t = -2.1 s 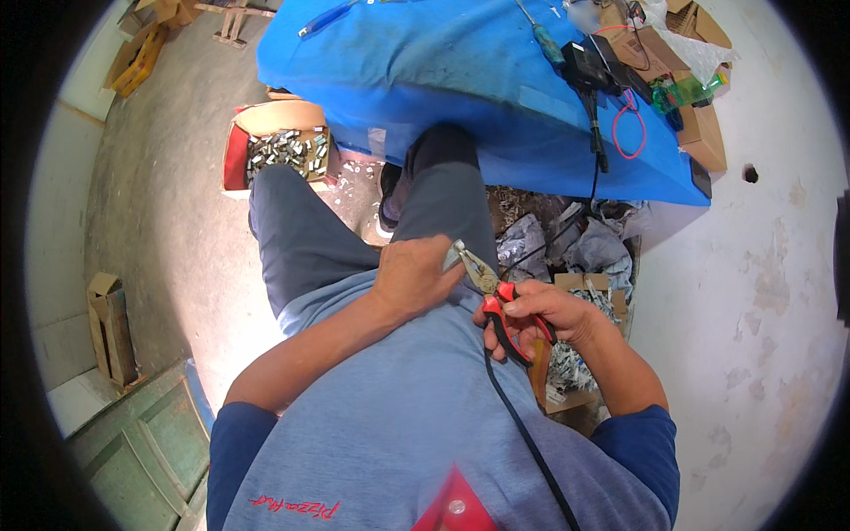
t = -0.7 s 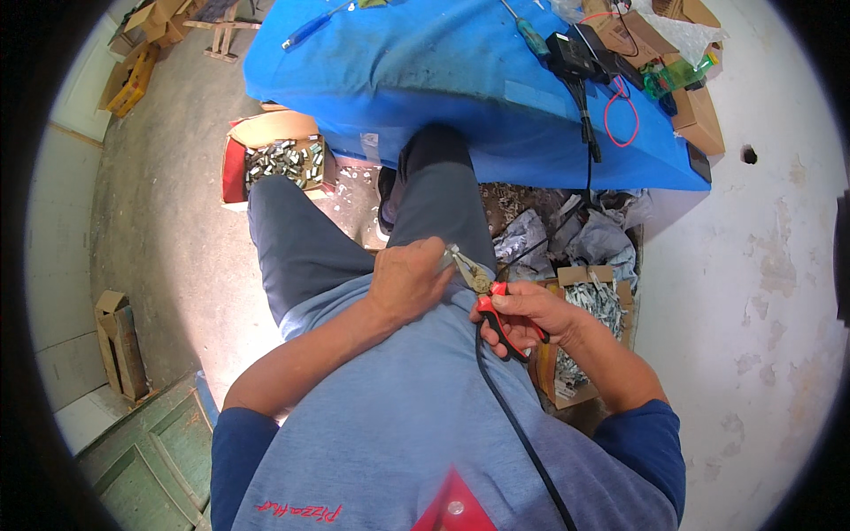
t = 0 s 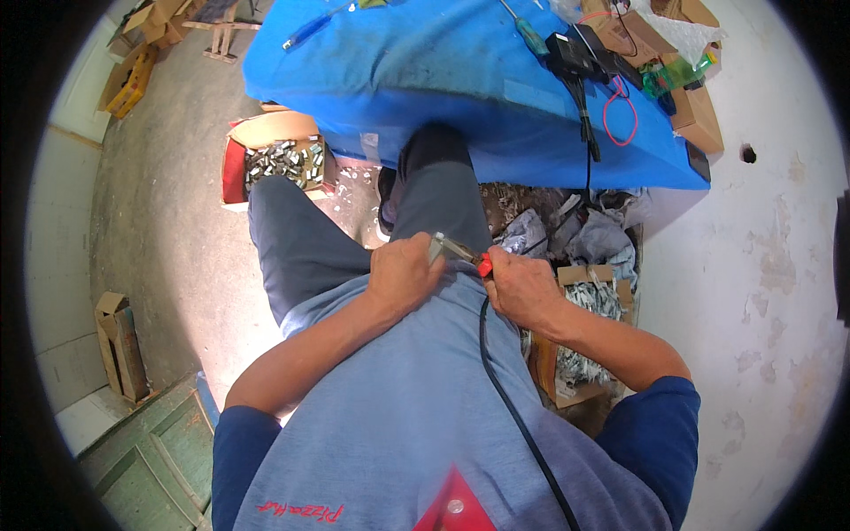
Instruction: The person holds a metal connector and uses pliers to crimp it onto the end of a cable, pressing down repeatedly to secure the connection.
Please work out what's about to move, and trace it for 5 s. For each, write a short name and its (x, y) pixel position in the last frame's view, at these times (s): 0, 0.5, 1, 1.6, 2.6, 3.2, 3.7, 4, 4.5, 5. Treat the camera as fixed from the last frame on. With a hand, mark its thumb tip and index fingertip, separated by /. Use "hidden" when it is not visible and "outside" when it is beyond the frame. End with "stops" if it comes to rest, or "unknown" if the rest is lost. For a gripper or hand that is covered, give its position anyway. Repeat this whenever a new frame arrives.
red and black handled pliers: (483, 263) (480, 258) (484, 277) (483, 277) (487, 280) (487, 288) (522, 228) (484, 271) (487, 272) (468, 272)
small silver metal connector piece: (434, 248) (426, 249) (433, 246) (435, 247) (441, 251) (444, 257) (440, 256) (430, 250) (417, 245) (417, 247)
left hand: (440, 256)/(422, 255) (436, 254)/(422, 259) (443, 251)/(426, 253) (444, 252)/(425, 253) (448, 257)/(428, 256) (450, 265)/(431, 257) (453, 260)/(433, 262) (452, 251)/(432, 272) (437, 252)/(420, 271) (439, 263)/(431, 268)
right hand: (488, 278)/(496, 265) (478, 275)/(484, 262) (488, 282)/(479, 299) (491, 277)/(474, 302) (494, 278)/(477, 302) (483, 296)/(480, 314) (515, 236)/(502, 237) (483, 287)/(473, 291) (487, 307)/(473, 281) (480, 307)/(475, 261)

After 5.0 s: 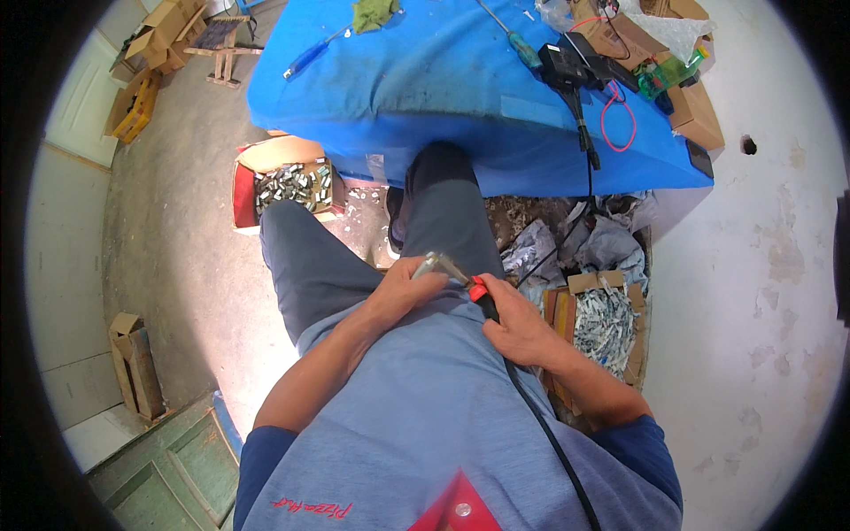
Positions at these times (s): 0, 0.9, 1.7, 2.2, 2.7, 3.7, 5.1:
small silver metal connector piece: (425, 265) (430, 270) (432, 282) stops
left hand: (447, 279)/(440, 285) (448, 283)/(454, 287) (448, 297)/(454, 296) (451, 295)/(461, 295) (458, 297)/(459, 302) (451, 296)/(454, 298) (441, 287)/(450, 283)
right hand: (489, 320)/(483, 276) (485, 313)/(478, 274) (487, 298)/(479, 277) (491, 307)/(479, 279) (490, 305)/(475, 267) (486, 304)/(470, 279) (496, 301)/(486, 280)

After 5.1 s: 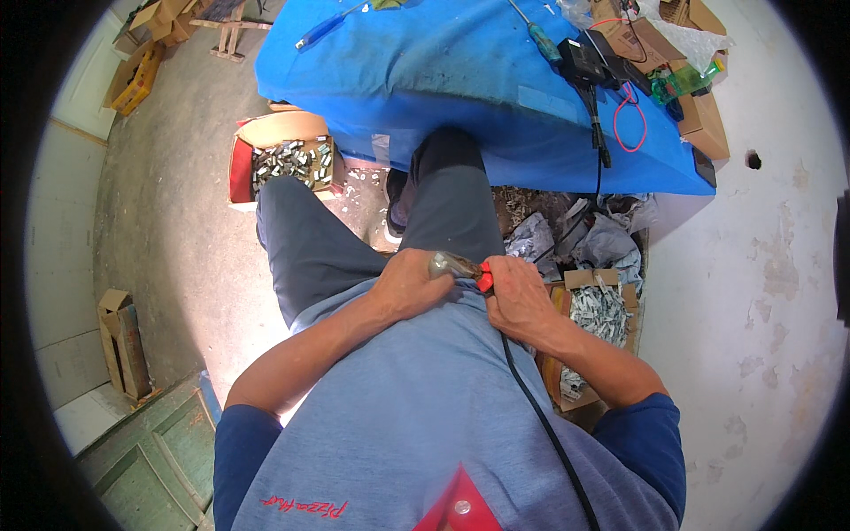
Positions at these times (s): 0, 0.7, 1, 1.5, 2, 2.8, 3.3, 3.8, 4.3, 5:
small silver metal connector piece: (437, 267) (438, 273) (436, 275) (437, 276) (438, 278) (441, 280) (445, 287) (435, 277) stops
left hand: (444, 274)/(453, 271) (456, 288)/(461, 289) (460, 292)/(461, 297) (460, 294)/(457, 297) (458, 296)/(453, 299) (461, 296)/(449, 301) (462, 306)/(444, 312) (462, 296)/(439, 305) (465, 294)/(449, 302) (459, 295)/(451, 298)
right hand: (499, 291)/(491, 269) (497, 295)/(488, 274) (490, 300)/(478, 269) (489, 290)/(474, 265) (481, 285)/(472, 266) (478, 282)/(471, 265) (472, 289)/(466, 272) (483, 294)/(472, 264) (480, 284)/(472, 246) (482, 281)/(469, 256)

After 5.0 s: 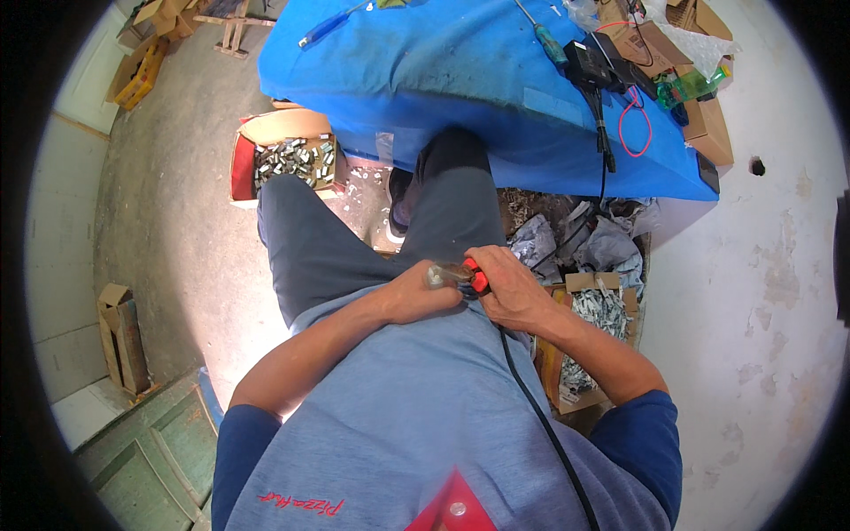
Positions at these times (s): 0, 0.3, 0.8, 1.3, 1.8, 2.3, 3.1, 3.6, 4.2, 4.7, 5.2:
red and black handled pliers: (474, 275) (472, 277) (472, 277) (481, 275) (475, 273) (475, 273) (483, 257) (473, 270) (495, 268) (475, 268) (470, 262)
small silver metal connector piece: (434, 277) (433, 276) (430, 277) (433, 279) (436, 278) (437, 279) (445, 284) (445, 282) (438, 269) (424, 255) (419, 251)
left hand: (460, 297)/(453, 301) (461, 296)/(449, 300) (459, 296)/(443, 301) (457, 298)/(438, 308) (466, 294)/(450, 300) (463, 298)/(449, 301) (463, 304)/(452, 304) (470, 304)/(471, 289) (461, 274)/(439, 290) (442, 254)/(427, 275) (434, 250)/(430, 260)
right hand: (483, 284)/(471, 259) (482, 282)/(472, 262) (476, 284)/(471, 271) (484, 287)/(476, 268) (481, 282)/(470, 260) (480, 280)/(473, 265) (463, 283)/(456, 268) (446, 288)/(448, 266) (475, 290)/(468, 276) (476, 294)/(469, 257) (484, 286)/(478, 242)

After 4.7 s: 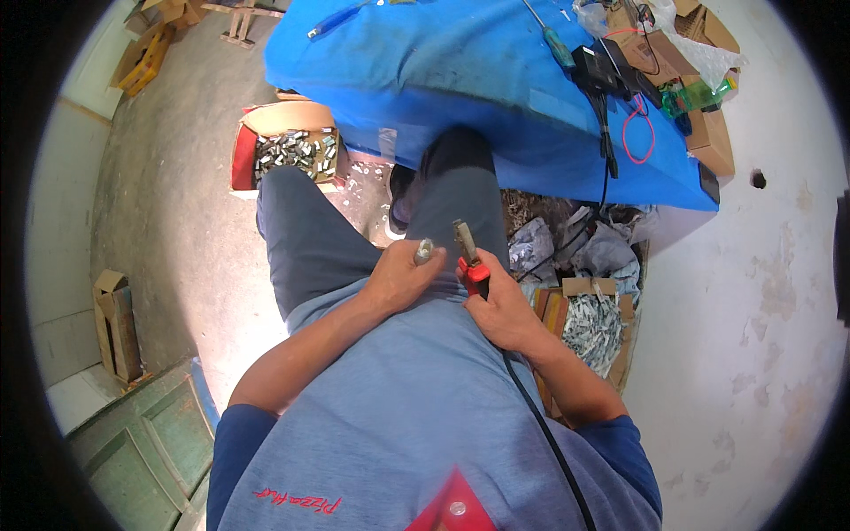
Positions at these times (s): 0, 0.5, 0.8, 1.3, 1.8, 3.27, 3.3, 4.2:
left hand: (442, 252)/(426, 273) (434, 248)/(429, 258) (435, 251)/(433, 255) (436, 257)/(436, 259) (436, 262)/(434, 261) (434, 266)/(423, 275) stops
right hand: (475, 294)/(469, 257) (483, 286)/(479, 242) (480, 292)/(477, 246) (481, 293)/(474, 254) (483, 293)/(478, 248) (476, 289)/(469, 265) (476, 289)/(469, 266) (477, 293)/(468, 246)

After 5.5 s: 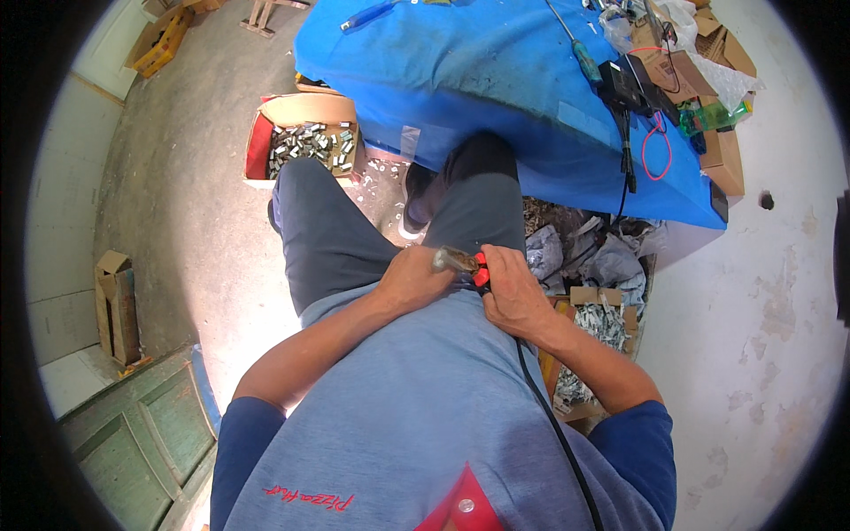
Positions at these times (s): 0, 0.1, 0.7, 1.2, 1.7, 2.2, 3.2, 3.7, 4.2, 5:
red and black handled pliers: (478, 268) (480, 270) (483, 276) (481, 273) (497, 270) (479, 271) (481, 271) (480, 271) (489, 265) (487, 277)
small silver metal connector piece: (440, 260) (441, 261) (444, 273) (446, 276) (438, 259) (436, 259) (441, 266) (439, 266) (440, 278) (443, 266)
left hand: (449, 268)/(447, 267) (449, 270)/(447, 269) (451, 285)/(448, 283) (456, 283)/(444, 292) (457, 262)/(437, 281) (450, 265)/(452, 270) (451, 275)/(446, 280) (450, 275)/(442, 283) (453, 283)/(439, 289) (453, 272)/(447, 273)
right hand: (495, 286)/(487, 249) (495, 289)/(487, 253) (490, 284)/(483, 264) (488, 281)/(481, 264) (504, 292)/(496, 267) (490, 292)/(485, 246) (494, 282)/(483, 255) (490, 280)/(480, 259) (488, 275)/(483, 252) (497, 295)/(490, 257)

